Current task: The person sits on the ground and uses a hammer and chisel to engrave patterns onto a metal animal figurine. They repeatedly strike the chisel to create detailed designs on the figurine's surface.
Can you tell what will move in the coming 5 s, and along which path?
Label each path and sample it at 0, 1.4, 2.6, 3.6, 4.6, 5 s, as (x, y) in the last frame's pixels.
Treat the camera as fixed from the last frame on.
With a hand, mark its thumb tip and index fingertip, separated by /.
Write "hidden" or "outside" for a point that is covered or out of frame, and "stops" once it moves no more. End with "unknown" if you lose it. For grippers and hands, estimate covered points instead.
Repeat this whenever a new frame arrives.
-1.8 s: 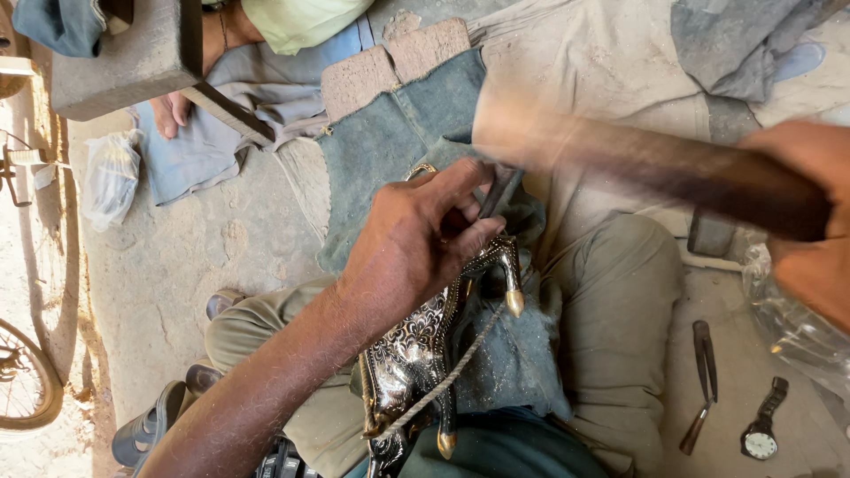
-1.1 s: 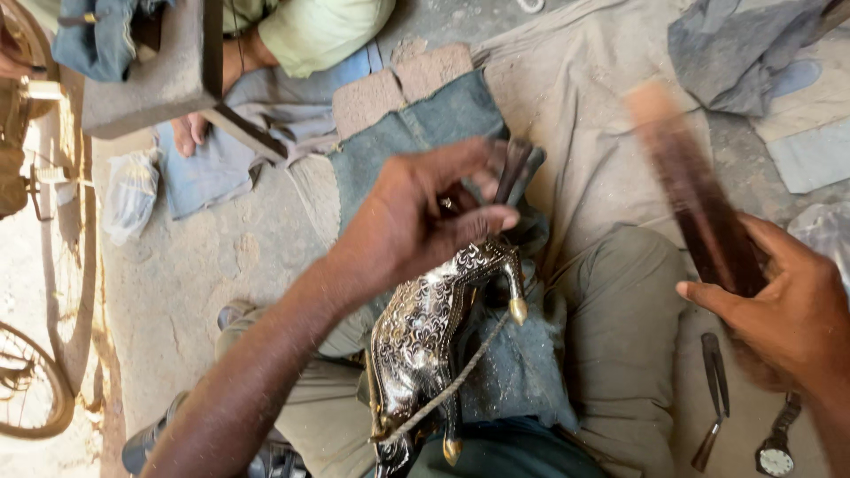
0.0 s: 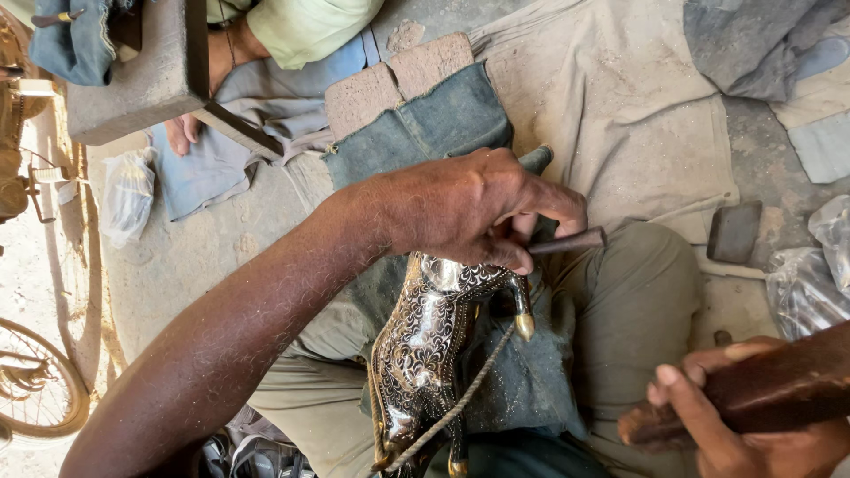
wooden mallet stick: (777, 389) (773, 301) (746, 262) (749, 260) (698, 303) (709, 288)
small metal chisel: (558, 244) (570, 251) (575, 229) (573, 227) (548, 208) (551, 211)
left hand: (529, 275)/(581, 231) (540, 281)/(594, 242) (546, 257)/(602, 207) (543, 257)/(603, 195) (526, 239)/(572, 187) (530, 247)/(577, 195)
right hand: (681, 370)/(687, 365) (668, 345)/(690, 323) (675, 324)/(705, 293) (675, 318)/(705, 287) (641, 338)/(663, 311) (634, 357)/(655, 337)

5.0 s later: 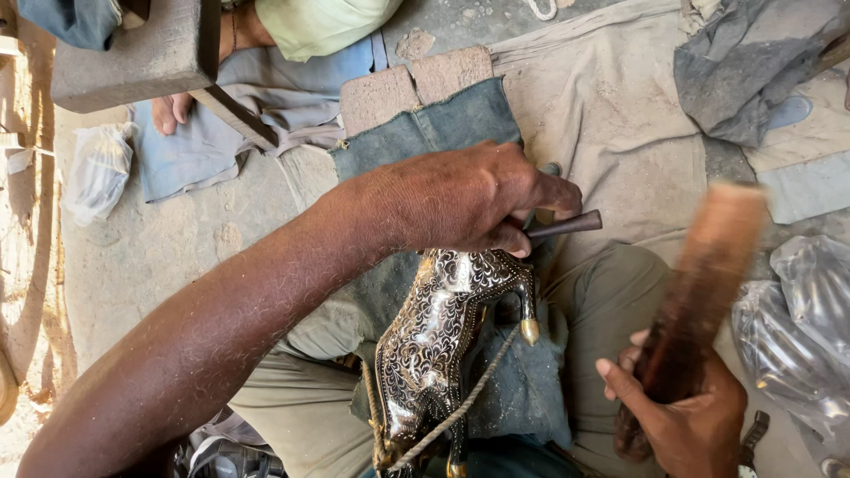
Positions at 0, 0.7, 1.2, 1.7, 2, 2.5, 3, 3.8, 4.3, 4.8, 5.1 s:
wooden mallet stick: (687, 312) (615, 348) (711, 343) (645, 344) (657, 345) (677, 350) (700, 351) (732, 355) (634, 343) (749, 304) (690, 258)
small metal chisel: (558, 227) (557, 283) (567, 244) (568, 264) (568, 261) (569, 257) (569, 253) (568, 254) (566, 254) (514, 216) (527, 233)
left hand: (535, 260)/(583, 214) (551, 248)/(573, 262) (540, 274)/(595, 237) (540, 281)/(599, 248) (537, 283)/(605, 248) (545, 283)/(611, 247) (543, 273)/(605, 245) (546, 271)/(608, 241) (546, 269)/(603, 245) (501, 253)/(528, 205) (508, 256)/(554, 215)
right hand: (614, 373)/(635, 355) (577, 369)/(604, 358) (596, 390)/(620, 361) (587, 411)/(614, 385) (594, 414)/(619, 389) (606, 412)/(637, 381) (615, 406)/(644, 386) (603, 401)/(629, 401) (585, 400)/(607, 375) (670, 364)/(705, 334) (665, 314)/(682, 299)

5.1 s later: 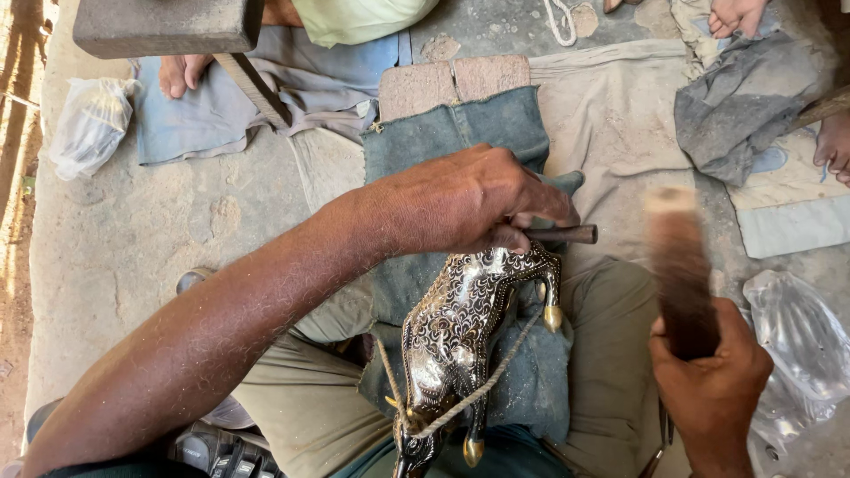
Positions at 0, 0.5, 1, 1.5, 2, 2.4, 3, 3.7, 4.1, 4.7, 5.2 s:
wooden mallet stick: (683, 279) (652, 262) (754, 347) (754, 290) (828, 262) (658, 201) (752, 153) (673, 330) (648, 323) (626, 328) (669, 318)
small metal chisel: (554, 234) (552, 228) (401, 121) (498, 206) (503, 207) (499, 218) (469, 197) (436, 218) (447, 234) (549, 198) (592, 246)
left hand: (533, 253)/(581, 219) (527, 248)/(568, 210) (425, 162)/(418, 135) (497, 239)/(495, 206) (505, 244)/(509, 185) (510, 247)/(512, 198) (489, 237)/(476, 181) (457, 252)/(444, 215) (469, 271)/(456, 225) (553, 239)/(559, 192) (566, 271)/(608, 229)
right hand: (654, 328)/(672, 315) (647, 323)/(658, 294) (657, 353)/(698, 336) (657, 355)/(686, 315) (732, 253)/(762, 220) (743, 242)/(742, 199) (767, 263)/(776, 223) (625, 373)/(636, 334) (613, 365)/(619, 327) (595, 364)/(601, 328) (610, 369)/(629, 335)

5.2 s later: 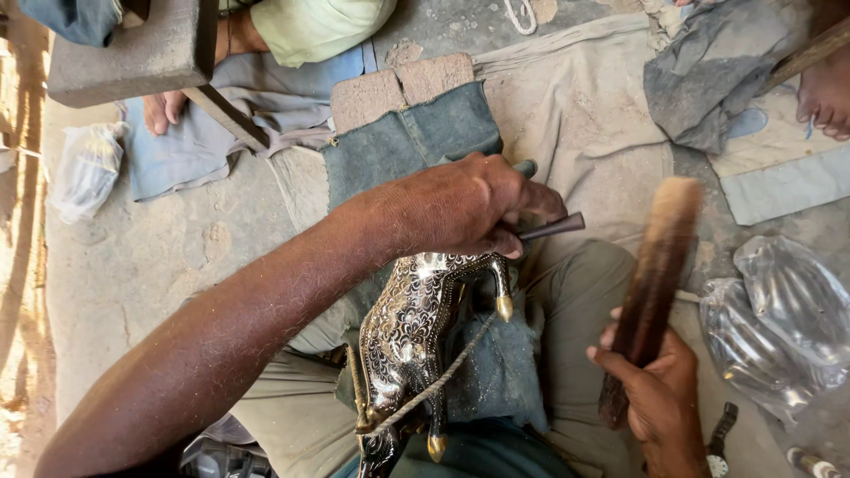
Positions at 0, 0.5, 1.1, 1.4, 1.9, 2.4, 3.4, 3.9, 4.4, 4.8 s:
wooden mallet stick: (651, 295) (690, 260) (720, 287) (713, 272) (685, 271) (679, 270) (746, 307) (728, 412) (737, 327) (559, 197)
small metal chisel: (546, 230) (541, 238) (541, 225) (544, 225) (547, 230) (550, 229) (554, 229) (429, 207) (410, 224) (410, 243)
left hand: (522, 258)/(561, 211) (518, 260)/(556, 229) (516, 254)/(551, 215) (520, 257)/(563, 206) (522, 257)/(569, 202) (525, 258)/(578, 198) (522, 252)/(574, 198) (443, 240)/(435, 197) (432, 248)/(413, 223) (440, 255)/(410, 242)
right hand: (596, 352)/(613, 315) (621, 330)/(645, 300) (619, 344)/(641, 321) (630, 335)/(653, 306) (632, 336)/(653, 303) (631, 337)/(650, 309) (660, 325)/(693, 310) (611, 392)/(630, 375) (638, 345)/(665, 317) (692, 265)/(667, 207)

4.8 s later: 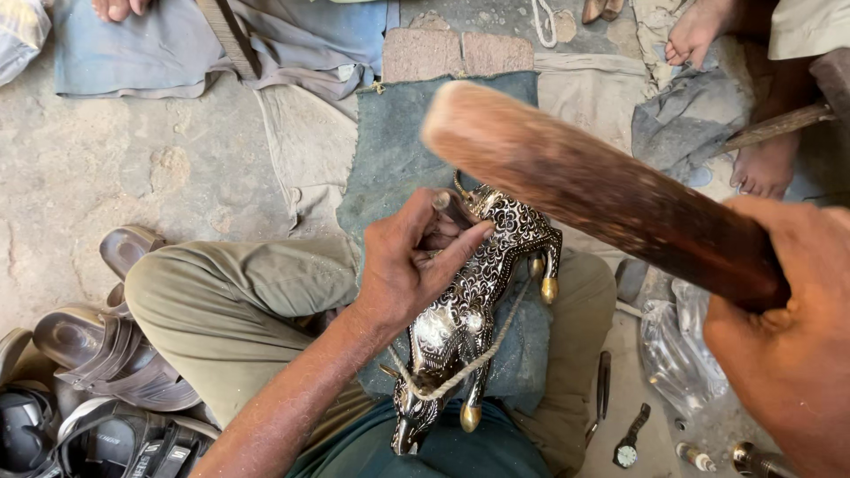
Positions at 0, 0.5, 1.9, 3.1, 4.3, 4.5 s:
wooden mallet stick: (618, 199) (567, 201) (517, 133) (545, 139) (680, 312) (677, 337)
small metal chisel: (457, 214) hidden (468, 197) (470, 196) (563, 258) (562, 269)
left hand: (485, 232)/(457, 213) (493, 229)/(473, 215) (491, 216)/(460, 221) (491, 216)/(467, 219) (535, 277)/(582, 244) (529, 282)/(579, 256)
right hand: (726, 278)/(726, 225) (730, 259)/(693, 186) (681, 211)/(673, 145) (699, 229)/(704, 168) (588, 369)/(615, 349) (596, 376)/(618, 364)

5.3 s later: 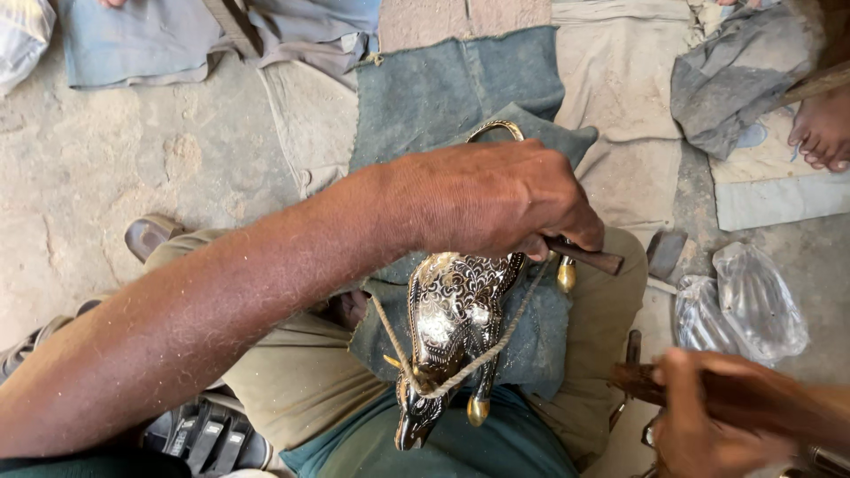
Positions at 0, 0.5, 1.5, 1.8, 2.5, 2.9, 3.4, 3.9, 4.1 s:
wooden mallet stick: (757, 405) (769, 326) (813, 268) (680, 276) (806, 356) (639, 328) (591, 338) (590, 334) (588, 328)
small metal chisel: (582, 254) (563, 197) (556, 201) (545, 208) (556, 207) (510, 174) (514, 186) (438, 276) (447, 307)
left hand: (549, 267)/(590, 249) (537, 227)/(557, 184) (535, 232)/(568, 177) (538, 232)/(572, 182) (531, 228)/(566, 182) (503, 218)/(520, 158) (512, 228)/(519, 178) (448, 308)/(443, 275) (474, 339)/(461, 307)
right hand: (674, 353)/(679, 360) (680, 362)/(734, 331) (696, 340)/(724, 324) (692, 344)/(727, 326) (706, 340)/(740, 321) (600, 349)/(614, 330) (559, 344)/(568, 338) (560, 339)/(568, 331) (557, 338)/(566, 329)

